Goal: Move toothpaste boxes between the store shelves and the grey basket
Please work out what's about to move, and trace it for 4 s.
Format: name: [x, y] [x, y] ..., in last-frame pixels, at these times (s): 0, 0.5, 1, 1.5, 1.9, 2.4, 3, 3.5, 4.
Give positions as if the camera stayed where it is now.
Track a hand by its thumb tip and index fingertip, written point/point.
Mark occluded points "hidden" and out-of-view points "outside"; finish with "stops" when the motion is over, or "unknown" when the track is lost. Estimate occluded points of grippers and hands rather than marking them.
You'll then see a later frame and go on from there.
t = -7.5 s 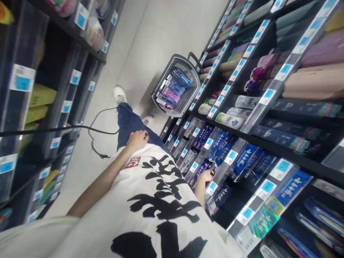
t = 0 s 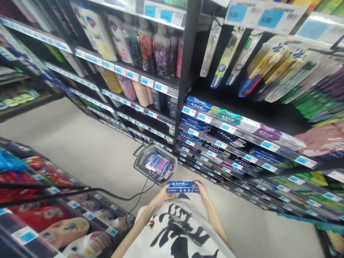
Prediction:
blue toothpaste box: [182, 187] [180, 180] [176, 183] [173, 181] [172, 181] [172, 185] [164, 182] [189, 164] [206, 134]
left hand: [172, 181]/[173, 186] [164, 173]/[167, 175] [160, 174]/[166, 175] [155, 177]/[160, 175] [156, 182]/[158, 173] [164, 191]/[162, 178] [154, 183]/[153, 181] [160, 185]/[164, 182] [157, 192]/[160, 191]
right hand: [195, 180]/[194, 180] [196, 172]/[194, 174] [195, 177]/[191, 178] [187, 176]/[188, 172] [191, 175]/[189, 173] [191, 180]/[191, 180] [173, 186]/[178, 177] [199, 164]/[202, 162] [209, 146]/[214, 142]

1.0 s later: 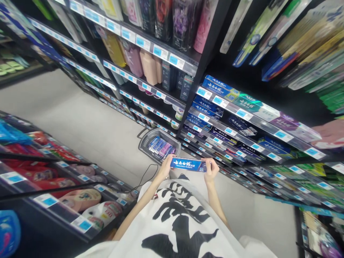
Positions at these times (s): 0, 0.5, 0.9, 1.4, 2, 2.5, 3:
blue toothpaste box: [188, 165] [185, 163] [185, 162] [184, 166] [175, 163] [199, 148] [221, 120]
left hand: [172, 156]/[176, 158] [167, 158]/[171, 156] [170, 162]/[171, 155] [178, 171]/[174, 160] [166, 164]/[164, 162] [171, 165]/[174, 164] [167, 172]/[168, 171]
right hand: [208, 160]/[203, 161] [200, 159]/[201, 156] [203, 158]/[199, 157] [202, 163]/[201, 164] [185, 168]/[189, 160] [211, 149]/[213, 147] [223, 132]/[228, 129]

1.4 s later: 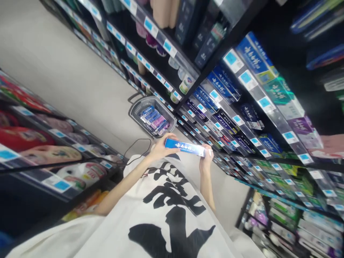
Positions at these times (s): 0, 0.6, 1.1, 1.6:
blue toothpaste box: [185, 147] [175, 141] [204, 131] [239, 105]
left hand: [179, 151]/[176, 138] [166, 140]/[163, 137] [170, 143]/[172, 141] [162, 147]/[163, 147]
right hand: [205, 147]/[203, 147] [187, 149]/[191, 141] [218, 135]/[219, 133] [237, 120]/[243, 117]

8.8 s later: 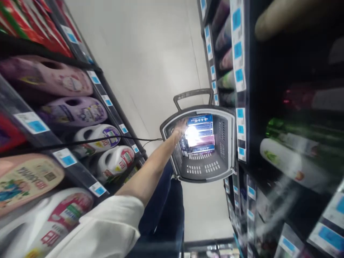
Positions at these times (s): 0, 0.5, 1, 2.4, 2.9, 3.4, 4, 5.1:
blue toothpaste box: [184, 140] [182, 155] outside hidden hidden hidden hidden hidden
left hand: [189, 126]/[190, 122] [182, 177]/[184, 172] outside unknown

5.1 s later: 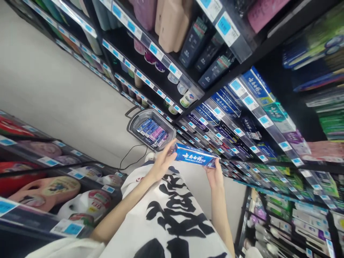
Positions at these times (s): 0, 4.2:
left hand: [176, 152]/[176, 140] [191, 144]/[188, 142]

